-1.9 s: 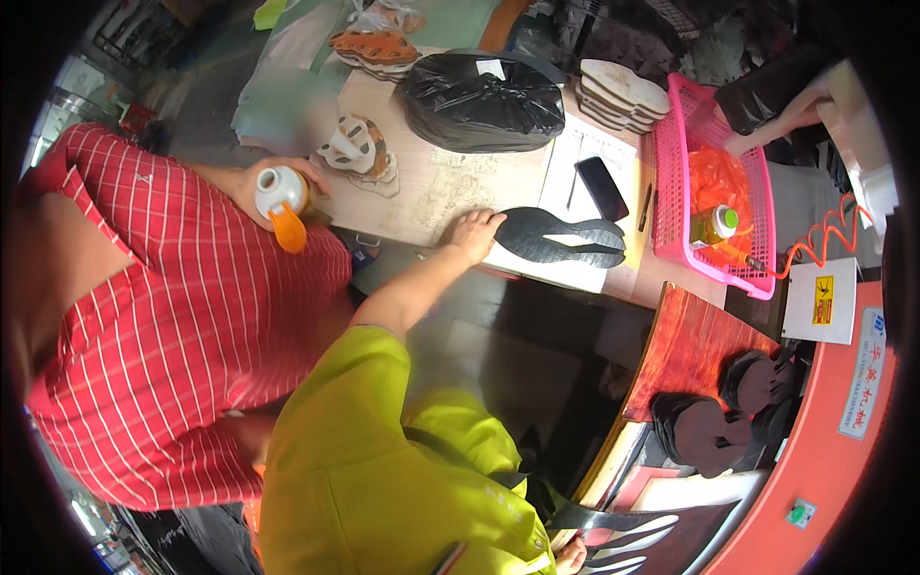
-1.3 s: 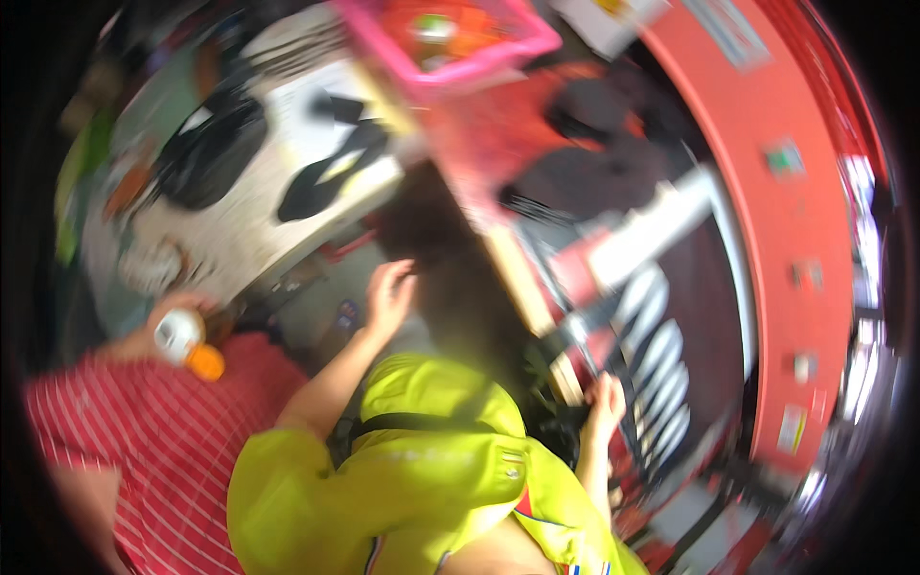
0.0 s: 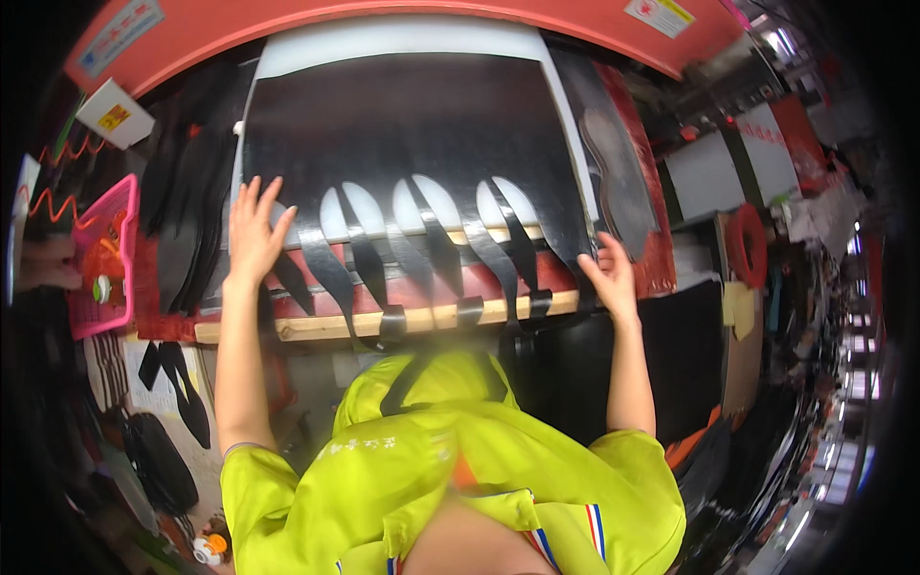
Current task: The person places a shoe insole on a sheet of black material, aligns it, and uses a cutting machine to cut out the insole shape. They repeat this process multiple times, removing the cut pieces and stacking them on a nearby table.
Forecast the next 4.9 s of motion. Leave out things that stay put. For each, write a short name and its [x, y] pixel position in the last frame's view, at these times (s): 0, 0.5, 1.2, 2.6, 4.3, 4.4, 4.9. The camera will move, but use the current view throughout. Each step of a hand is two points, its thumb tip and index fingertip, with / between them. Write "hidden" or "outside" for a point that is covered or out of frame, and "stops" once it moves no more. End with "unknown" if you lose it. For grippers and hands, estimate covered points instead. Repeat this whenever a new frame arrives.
grey insole-shaped cutting die: [618, 180] [610, 173] [551, 147] [340, 134] [355, 43] stops
black sheet with cut-outs: [410, 165] [392, 152] [394, 177] stops
red sliding press table with white cutting board: [417, 208] [417, 208] [417, 208] [417, 208] [374, 136] [374, 131] [373, 103]
left hand: [287, 211]/[276, 180] [306, 202]/[280, 173] [319, 219]/[280, 178] [318, 239]/[280, 185] [392, 196]/[377, 179] [392, 188]/[377, 172] [386, 120]/[370, 112]
right hand: [584, 259]/[606, 233] [614, 201]/[628, 164] [579, 171]/[569, 128] [346, 160]/[349, 106] [505, 20]/[500, 29] [526, 7]/[519, 18] [441, 113]/[452, 104]

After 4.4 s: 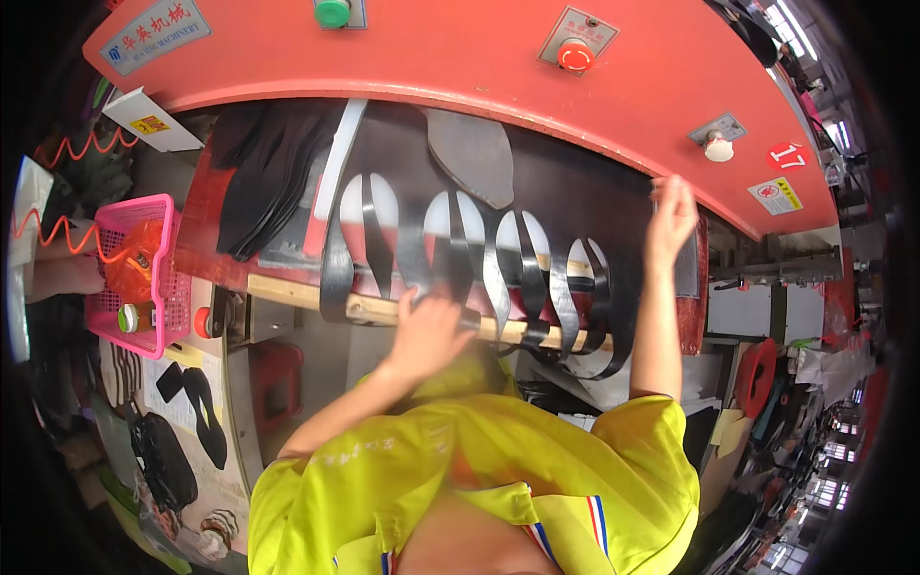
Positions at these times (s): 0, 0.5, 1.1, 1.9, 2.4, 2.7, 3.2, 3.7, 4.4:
grey insole-shaped cutting die: [466, 144] [466, 144] [466, 144] [490, 284] [507, 274] [507, 259] [505, 258] [516, 200] hidden
red sliding press table with white cutting board: [453, 226] [459, 188] [462, 223] [451, 312] [451, 312] [451, 312] [451, 312] [451, 312] [474, 205]
left hand: [468, 334]/[456, 311] [477, 247]/[461, 229] [460, 314]/[446, 306] [392, 361]/[347, 296] [387, 328]/[348, 271] [440, 164]/[439, 143] [432, 156]/[436, 148] [434, 307]/[436, 302] [484, 231]/[478, 228]
right hand: [670, 178]/[655, 183] [537, 258]/[550, 246] [532, 317]/[544, 298] [491, 335]/[505, 269] [561, 307]/[579, 268] [532, 366]/[562, 315] [533, 356]/[560, 307] [552, 289]/[581, 235] [565, 251]/[573, 253]

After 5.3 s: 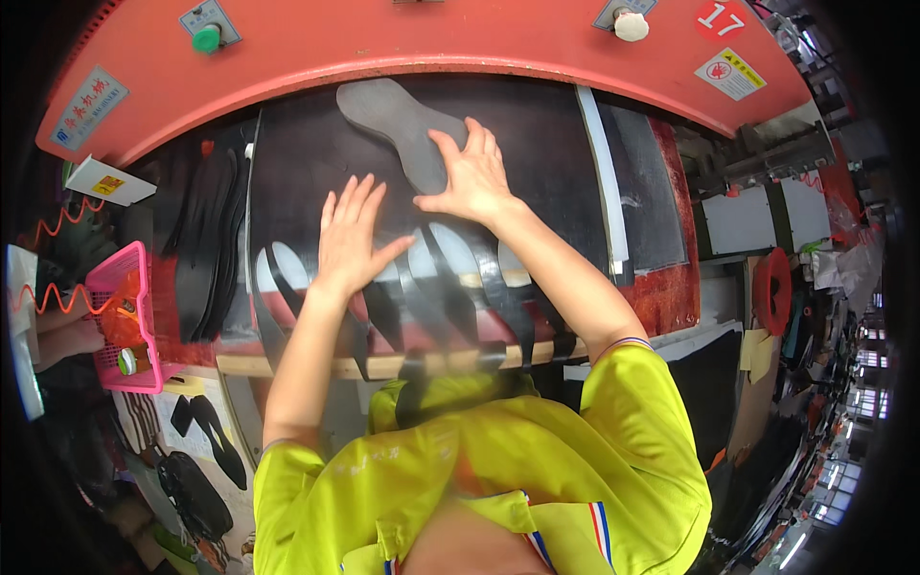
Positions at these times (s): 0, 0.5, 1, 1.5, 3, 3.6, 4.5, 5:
grey insole-shaped cutting die: [405, 132] [503, 216] [518, 165] [542, 89] [570, 272] [662, 326] [664, 342] [664, 342]
black sheet with cut-outs: [417, 208] [417, 208] [417, 208] [417, 208] [417, 208] [417, 208] [455, 319] [446, 327]
red sliding press table with white cutting board: [417, 237] [417, 237] [417, 237] [429, 180] [432, 287] stops
black cut insole piece: hidden hidden hidden hidden [545, 245] [545, 245] [555, 321] [317, 166]
left hand: [405, 240]/[381, 185] [405, 322]/[374, 266] [397, 274]/[385, 239] [445, 222]/[430, 207] [488, 375]/[491, 322] [576, 354]/[593, 298] [598, 419]/[612, 396] [161, 222]/[202, 183]
right hand: [424, 206]/[436, 131] [514, 268]/[526, 202] [532, 205]/[557, 147] [595, 24]/[584, 37] [579, 293]/[590, 235] [643, 347]/[677, 321] [606, 422]/[605, 406] [586, 439]/[582, 430]

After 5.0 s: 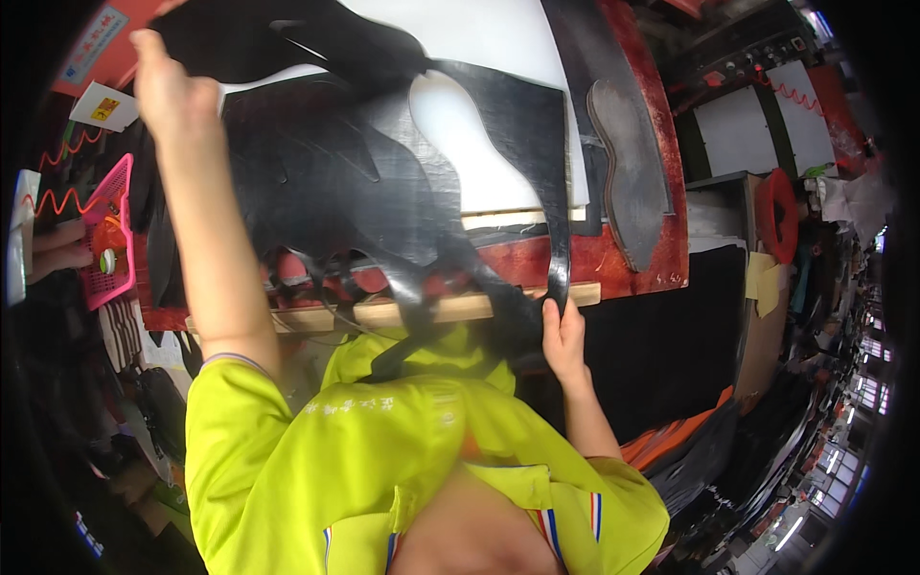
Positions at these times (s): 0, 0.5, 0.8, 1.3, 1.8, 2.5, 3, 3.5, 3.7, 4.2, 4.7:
black sheet with cut-outs: [388, 180] [390, 179] [393, 171] [374, 178] [406, 180] [398, 173] [379, 173] [434, 176] [427, 174] [427, 169] [438, 186]
black cut insole piece: [385, 180] [385, 180] [385, 180] [347, 155] hidden hidden hidden hidden hidden hidden hidden
black cut insole piece: [302, 172] [302, 172] [302, 172] [302, 172] [302, 172] [345, 182] [183, 119] [109, 188] [89, 213] [157, 240] hidden
left hand: [140, 40]/[170, 20] [317, 76]/[317, 54] [440, 236]/[456, 212] [415, 179]/[427, 155] unknown
right hand: [545, 300]/[541, 291] [537, 254]/[552, 233] [472, 222]/[466, 226] [492, 257]/[495, 251] [513, 263]/[512, 240] [423, 237]/[432, 223] [454, 273]/[436, 261] [495, 274]/[477, 262] [483, 265]/[463, 244] [483, 262]/[461, 237] [604, 197]/[625, 183]

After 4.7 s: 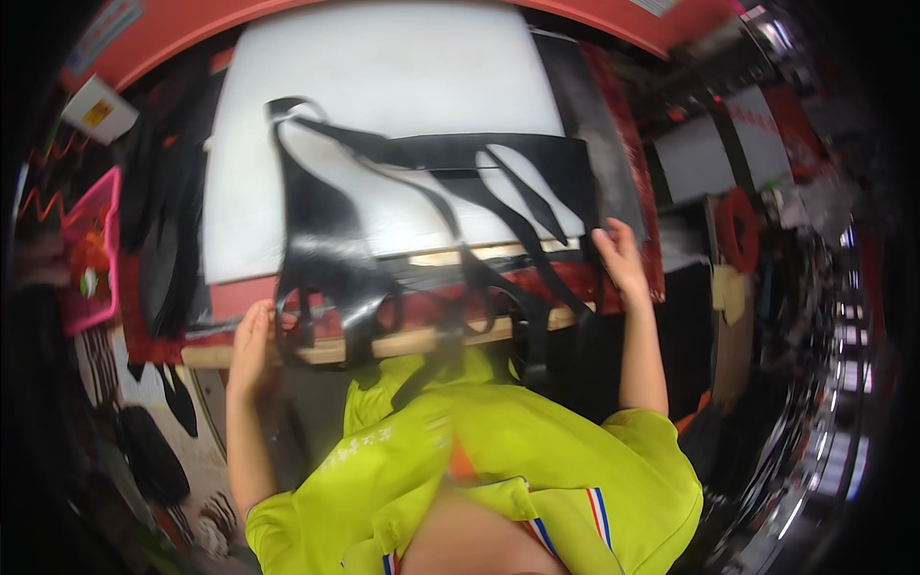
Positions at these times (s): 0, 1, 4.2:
black sheet with cut-outs: [431, 223] [409, 198] outside
left hand: [259, 306]/[274, 303] [111, 212]/[129, 198] unknown
right hand: [592, 228]/[608, 215] [589, 209]/[606, 187] unknown

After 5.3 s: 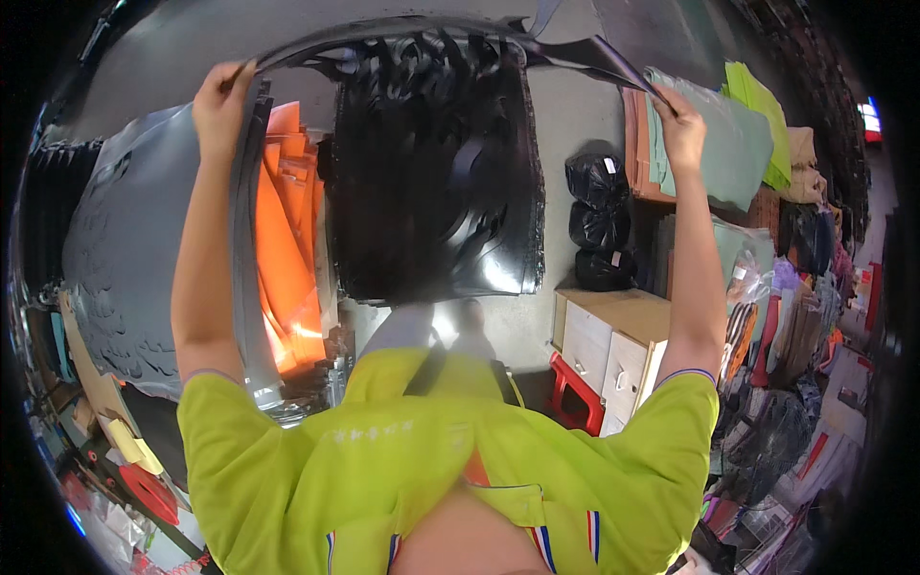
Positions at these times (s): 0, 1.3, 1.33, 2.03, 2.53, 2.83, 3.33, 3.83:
black sheet with cut-outs: [446, 50] [421, 188] [421, 188] [421, 188] [421, 188] [421, 188] hidden hidden
glossy uncut black sheet: hidden hidden hidden [253, 448] [253, 448] [268, 456] [268, 500] [269, 470]
left hand: [249, 80]/[248, 78] [353, 344]/[352, 330] [358, 350]/[357, 339] [361, 431]/[362, 431] [356, 491]/[363, 486] [364, 501]/[380, 497] [356, 541]/[358, 535] [361, 512]/[368, 512]
right hand: [655, 104]/[655, 89] [545, 326]/[544, 307] [543, 332]/[541, 313] [517, 304]/[518, 307] [333, 413]/[338, 386] [332, 429]/[340, 408] [234, 522]/[223, 499] [246, 430]/[250, 424]

